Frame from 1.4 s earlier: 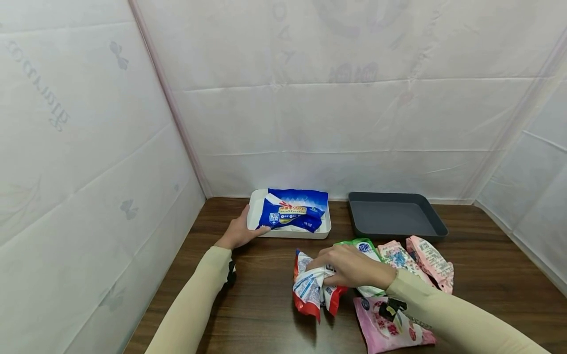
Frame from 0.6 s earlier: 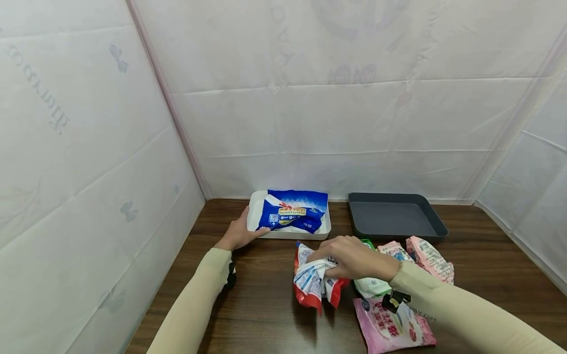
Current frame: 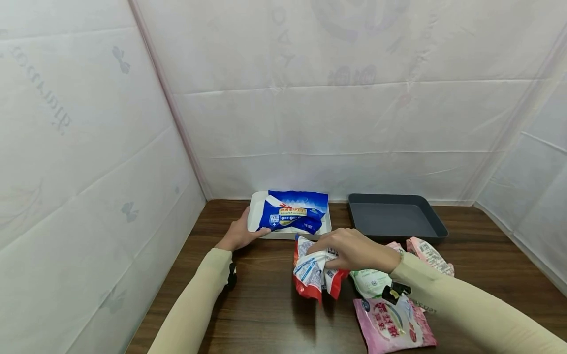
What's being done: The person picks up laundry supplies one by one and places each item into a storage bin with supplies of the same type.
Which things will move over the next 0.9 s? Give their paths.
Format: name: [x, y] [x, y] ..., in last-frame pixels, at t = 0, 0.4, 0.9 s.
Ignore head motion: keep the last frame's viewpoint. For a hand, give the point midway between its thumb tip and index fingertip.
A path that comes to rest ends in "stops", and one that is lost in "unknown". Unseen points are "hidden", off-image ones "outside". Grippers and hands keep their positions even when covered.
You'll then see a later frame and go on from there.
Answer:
red and white detergent bag: [315, 268] [314, 262] [310, 252]
right hand: [307, 261] [306, 253] [302, 242]

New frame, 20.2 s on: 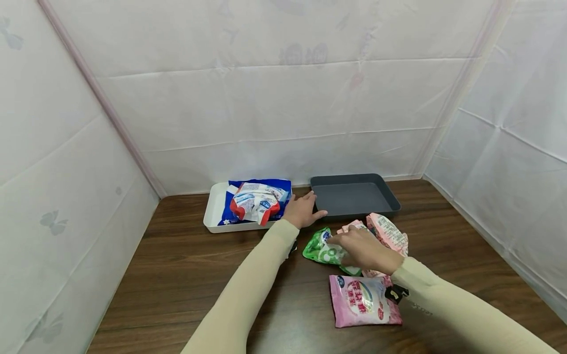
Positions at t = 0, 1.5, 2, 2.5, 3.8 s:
green and white detergent pouch: [332, 252] [353, 250] [355, 241] [357, 227] [360, 201]
right hand: [328, 254] [349, 252] [353, 247] [356, 230] [357, 199]

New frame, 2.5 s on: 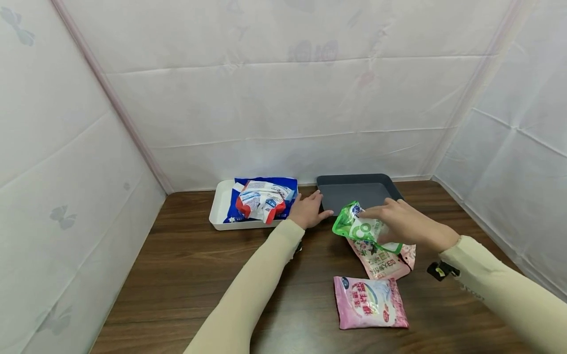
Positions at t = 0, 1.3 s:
green and white detergent pouch: [364, 228] [367, 202]
right hand: [362, 231] [364, 199]

